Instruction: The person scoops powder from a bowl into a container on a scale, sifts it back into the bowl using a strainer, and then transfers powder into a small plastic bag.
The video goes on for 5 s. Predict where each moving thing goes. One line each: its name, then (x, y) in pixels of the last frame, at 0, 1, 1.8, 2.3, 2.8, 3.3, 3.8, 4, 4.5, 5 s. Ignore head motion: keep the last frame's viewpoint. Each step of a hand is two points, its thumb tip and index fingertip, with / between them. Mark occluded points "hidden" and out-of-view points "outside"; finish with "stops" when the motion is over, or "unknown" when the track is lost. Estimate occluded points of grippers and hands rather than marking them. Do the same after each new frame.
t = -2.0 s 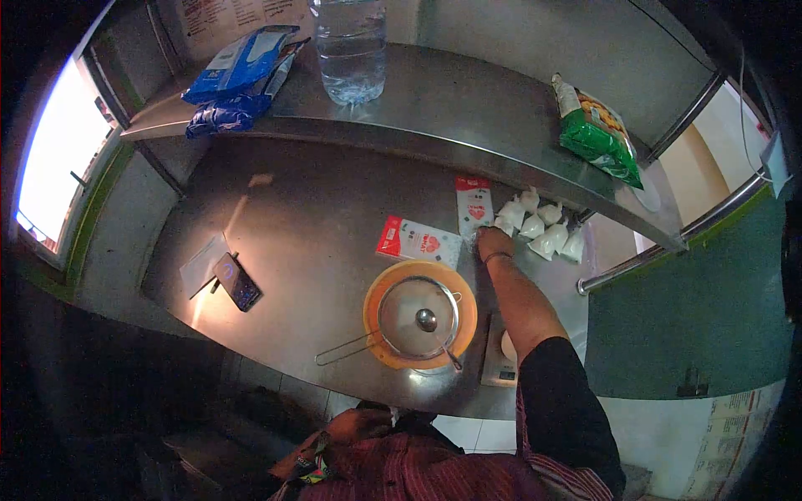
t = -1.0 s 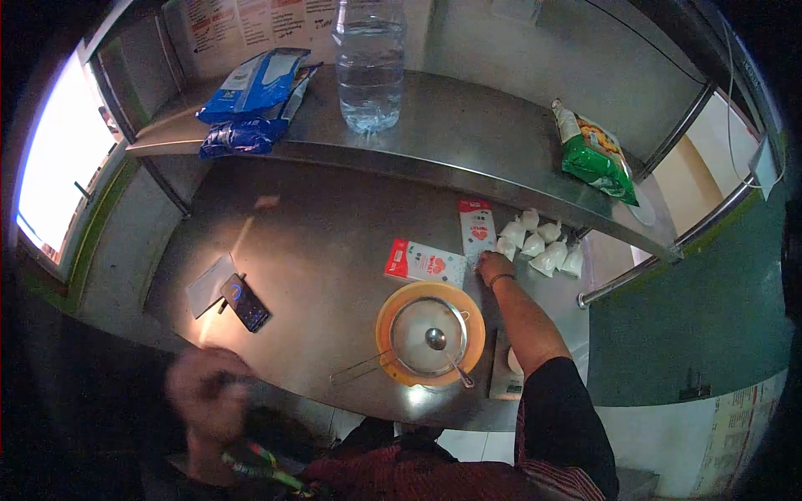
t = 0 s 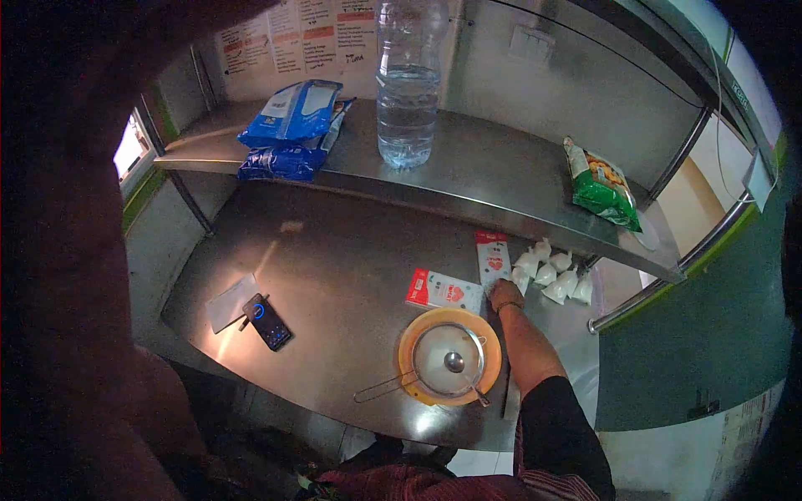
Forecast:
small clear plastic bag: hidden hidden hidden (508, 293) (573, 308) (594, 345) (591, 389) (590, 404) (603, 434) (592, 437)
right hand: (494, 286)/(495, 284) (496, 283)/(499, 284) (499, 276)/(501, 277) (519, 292)/(524, 295) (586, 306)/(596, 297) (631, 344)/(621, 351) (629, 380)/(618, 389) (627, 392)/(622, 394) (586, 456)/(607, 433) (579, 453)/(599, 420)

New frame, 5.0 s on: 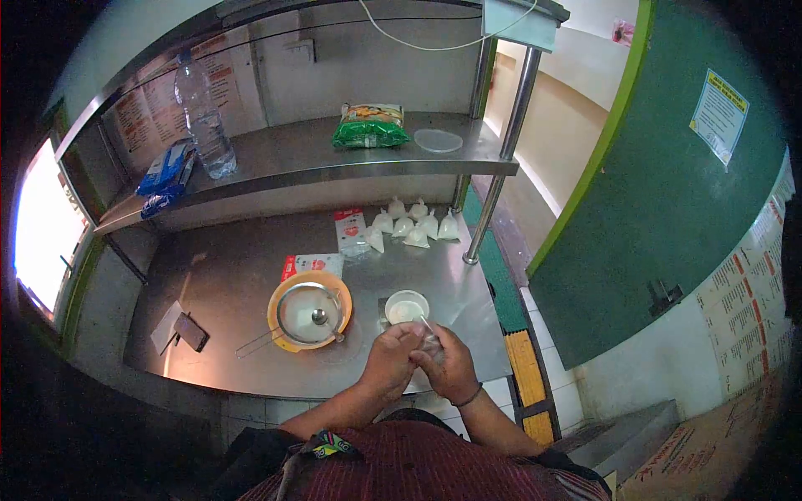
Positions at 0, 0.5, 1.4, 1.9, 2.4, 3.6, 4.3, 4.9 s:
small clear plastic bag: (427, 338) (396, 310) (422, 342) (419, 351) (408, 351) (419, 363) (376, 369) (366, 353)
left hand: (420, 329)/(422, 326) (417, 328)/(407, 316) (416, 340)/(417, 341) (421, 349)/(398, 350) (432, 376)/(408, 369) (388, 368)/(388, 340) (376, 365)/(383, 346) (364, 341)/(368, 322)
right hand: (407, 354)/(427, 318) (416, 348)/(427, 330) (408, 359)/(425, 337) (409, 361)/(418, 348) (427, 349)/(436, 338) (443, 349)/(452, 367) (379, 369)/(384, 384) (371, 375)/(375, 377)

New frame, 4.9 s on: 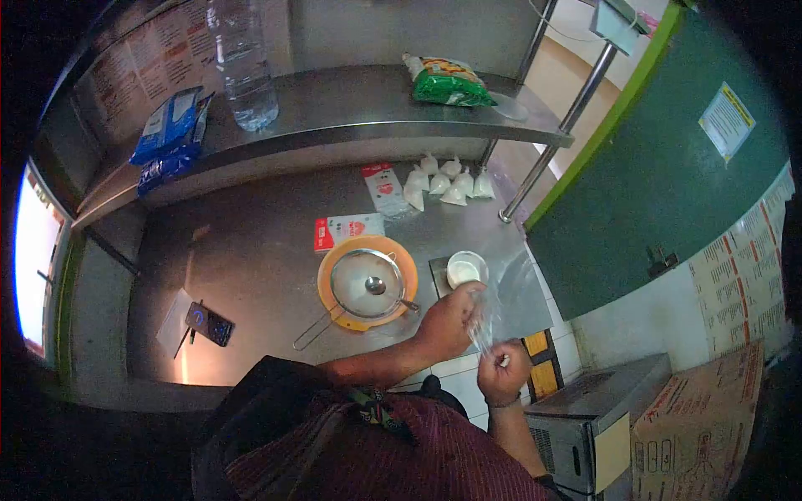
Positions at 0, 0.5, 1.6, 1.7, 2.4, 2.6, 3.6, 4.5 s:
small clear plastic bag: (482, 323) (477, 309) (463, 304) (458, 302) (454, 313) (443, 319) (457, 309) (440, 328)
left hand: (478, 311)/(478, 291) (455, 324)/(460, 313) (455, 326)/(462, 323) (454, 323)/(464, 324) (441, 329)/(438, 310) (435, 316)/(432, 302) (441, 317)/(448, 319) (429, 319)/(422, 312)
right hand: (490, 344)/(497, 345) (463, 337)/(470, 335) (473, 331)/(476, 330) (474, 329)/(475, 329) (456, 340)/(459, 335) (430, 349)/(441, 340) (468, 333)/(467, 325) (439, 335)/(450, 327)

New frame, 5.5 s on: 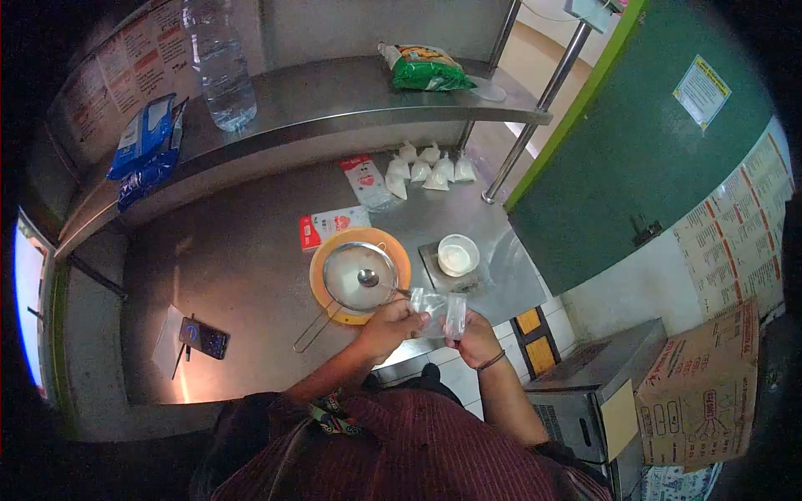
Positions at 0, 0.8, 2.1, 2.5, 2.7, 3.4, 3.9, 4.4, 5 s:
small clear plastic bag: (437, 314) (415, 333) (382, 346) (362, 355) (361, 357) (366, 353) (368, 354) (362, 359) (375, 359)
metal spoon: (382, 284) (382, 284) (385, 285) (379, 286) (377, 284) (381, 281) (381, 285) (380, 287) (454, 274)
left hand: (423, 312)/(423, 309) (385, 305)/(413, 314) (396, 369)/(392, 351) (377, 375)/(376, 359) (379, 373)/(373, 359) (383, 368)/(379, 353) (385, 369)/(380, 354) (380, 374)/(376, 358) (391, 373)/(385, 359)
right hand: (443, 316)/(446, 314) (439, 325)/(434, 318) (408, 298)/(420, 292) (400, 295)/(410, 290) (402, 291)/(412, 290) (406, 290)/(412, 291) (406, 292)/(414, 293) (405, 297)/(411, 297) (495, 263)/(493, 267)

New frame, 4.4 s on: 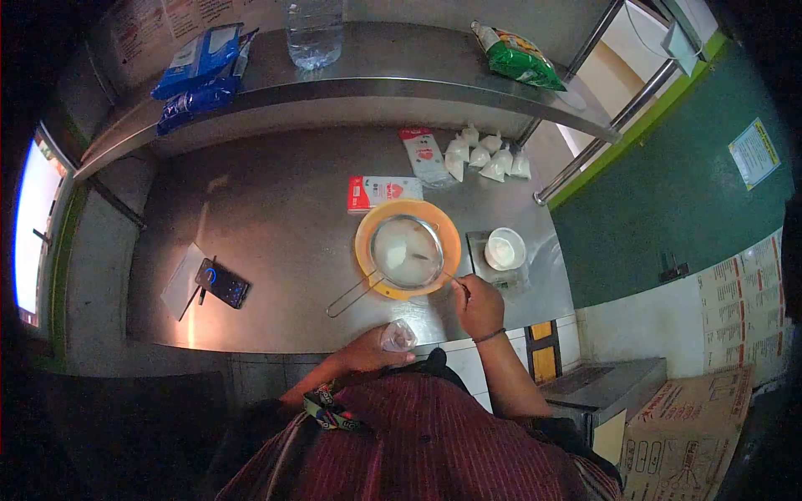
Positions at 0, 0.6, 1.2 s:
small clear plastic bag: (397, 337) (409, 338) (474, 293)
metal spoon: (435, 267) (508, 269) (542, 248)
left hand: (414, 356)/(411, 338) (424, 356)/(418, 341) (490, 303)/(476, 293)
right hand: (455, 282)/(460, 282) (548, 267)/(543, 270) (557, 255)/(552, 250)

